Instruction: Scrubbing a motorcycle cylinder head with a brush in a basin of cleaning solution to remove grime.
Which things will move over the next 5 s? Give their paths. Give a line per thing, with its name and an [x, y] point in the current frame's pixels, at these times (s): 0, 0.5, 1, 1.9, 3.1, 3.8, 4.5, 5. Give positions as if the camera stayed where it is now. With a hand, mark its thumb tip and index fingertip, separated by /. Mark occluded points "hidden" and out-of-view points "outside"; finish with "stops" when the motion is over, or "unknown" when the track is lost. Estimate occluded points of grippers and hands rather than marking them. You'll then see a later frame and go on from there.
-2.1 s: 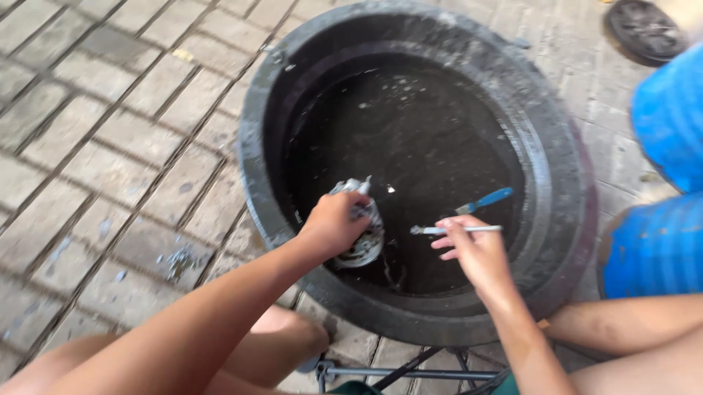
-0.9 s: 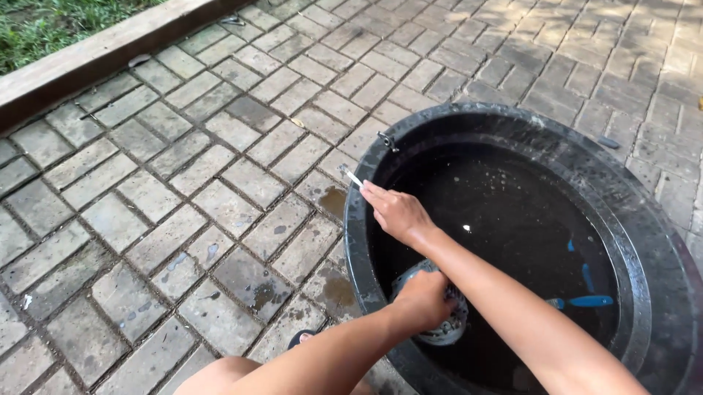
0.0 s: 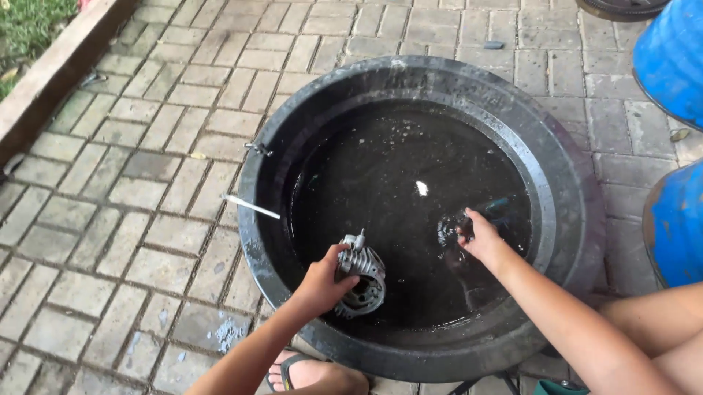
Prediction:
gray finned metal cylinder head: [359, 279] [366, 277] [374, 248] [370, 249] [338, 267] [389, 253] [401, 241] [405, 253]
blue-handled paintbrush: [479, 214] [453, 212] [427, 221] [407, 194] [395, 206] [417, 233] [456, 211] [445, 248]
left hand: [357, 283]/[348, 248] [363, 265]/[356, 241] [376, 242]/[366, 214] [371, 243]/[363, 218] [340, 261]/[332, 233] [394, 241]/[374, 218] [397, 226]/[385, 223] [407, 237]/[386, 226]
right hand: [462, 210]/[467, 218] [435, 232]/[436, 237] [408, 250]/[404, 244] [418, 219]/[408, 209] [411, 216]/[412, 220] [412, 252]/[410, 252] [433, 222]/[435, 237] [441, 232]/[432, 229]

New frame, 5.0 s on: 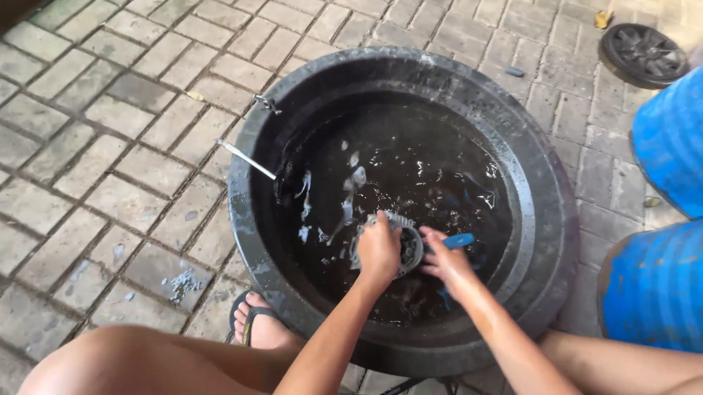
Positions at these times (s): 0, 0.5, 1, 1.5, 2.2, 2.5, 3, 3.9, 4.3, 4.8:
blue-handled paintbrush: [445, 246] [431, 248] [426, 246] [456, 253] [418, 258] [417, 258] [456, 266] [413, 262] [459, 243] [422, 243]
left hand: [399, 230]/[380, 214] [410, 239]/[369, 219] [409, 237]/[367, 214] [405, 228]/[365, 215] [411, 226]/[371, 213] [410, 222]/[370, 213] [407, 220]/[368, 213] [404, 217]/[370, 213] [402, 217]/[369, 214] [398, 216]/[368, 215]
right hand: [433, 233]/[424, 228] [412, 246]/[413, 242] [414, 246]/[413, 240] [444, 257]/[444, 253] [411, 255]/[405, 250] [413, 259]/[408, 256] [443, 266]/[440, 265] [409, 257]/[406, 250] [449, 243]/[443, 243] [411, 242]/[404, 234]

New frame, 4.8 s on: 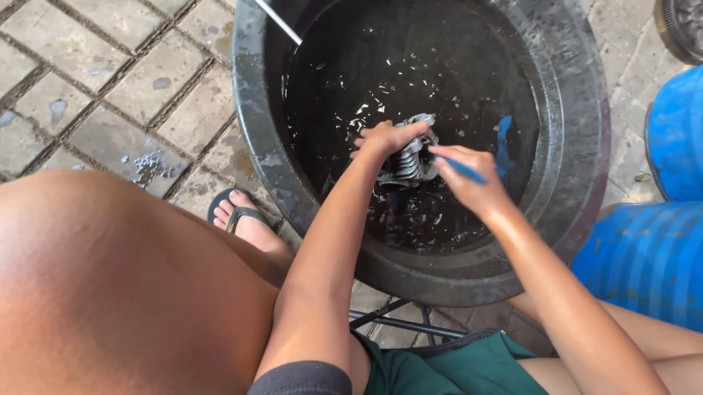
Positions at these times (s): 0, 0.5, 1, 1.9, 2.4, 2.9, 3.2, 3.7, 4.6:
blue-handled paintbrush: [453, 166] [468, 154] [494, 170] [497, 144] [484, 202] [451, 155] [448, 167] [462, 172] [460, 153]
left hand: [438, 127]/[389, 124] [438, 121]/[388, 121] [433, 124]/[385, 123] [435, 133]/[388, 127] [424, 138]/[385, 122] [425, 140]/[383, 123] [425, 148]/[380, 123] [425, 134]/[381, 122] [434, 134]/[395, 121]
right hand: [442, 162]/[433, 152] [452, 155]/[444, 152] [467, 161]/[458, 154] [475, 146]/[468, 142] [478, 202]/[474, 206] [438, 163]/[435, 173] [438, 162]/[439, 176] [464, 158]/[444, 161] [453, 136]/[446, 157]

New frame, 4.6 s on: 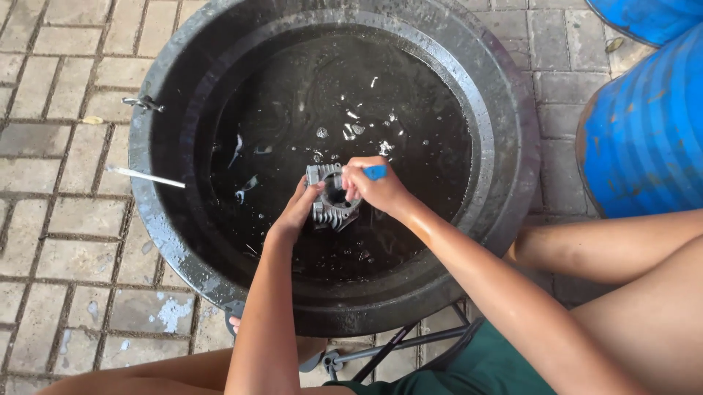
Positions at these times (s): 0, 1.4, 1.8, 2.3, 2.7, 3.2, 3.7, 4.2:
blue-handled paintbrush: [361, 177] [400, 172] [358, 177] [376, 173] [367, 185] [363, 179] [365, 167] [367, 177]
left hand: [328, 177]/[309, 175] [330, 176]/[312, 171] [335, 179]/[314, 171] [326, 176]/[309, 171] [332, 171]/[316, 166] stops
right hand: [346, 167]/[352, 187] [395, 165]/[402, 185] [350, 174]/[355, 185] [373, 158]/[361, 169] [360, 167]/[353, 183] [354, 165]/[349, 179] [355, 157]/[352, 174] [351, 169]/[354, 184]

